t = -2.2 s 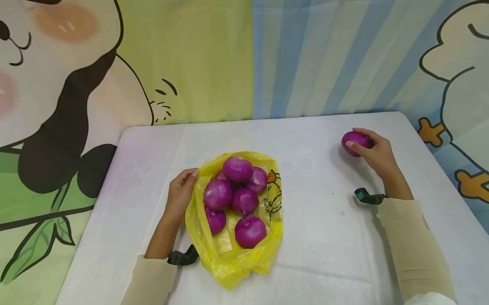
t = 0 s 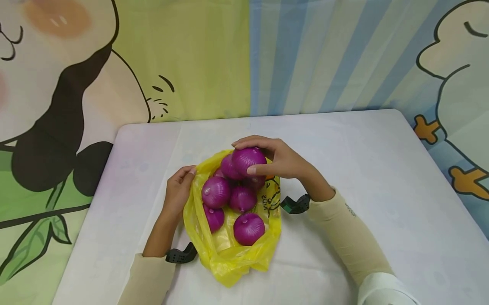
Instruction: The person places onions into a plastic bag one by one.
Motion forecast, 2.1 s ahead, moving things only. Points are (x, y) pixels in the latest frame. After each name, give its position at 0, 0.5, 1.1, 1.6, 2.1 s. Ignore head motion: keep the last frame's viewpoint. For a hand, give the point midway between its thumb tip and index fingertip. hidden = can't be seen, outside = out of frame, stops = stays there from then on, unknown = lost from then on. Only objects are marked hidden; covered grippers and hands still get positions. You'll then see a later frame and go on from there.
purple onion: (248, 162) (229, 169) (221, 177) (224, 179) (219, 181)
right hand: (240, 160) (218, 169) (209, 179) (214, 181) (223, 173)

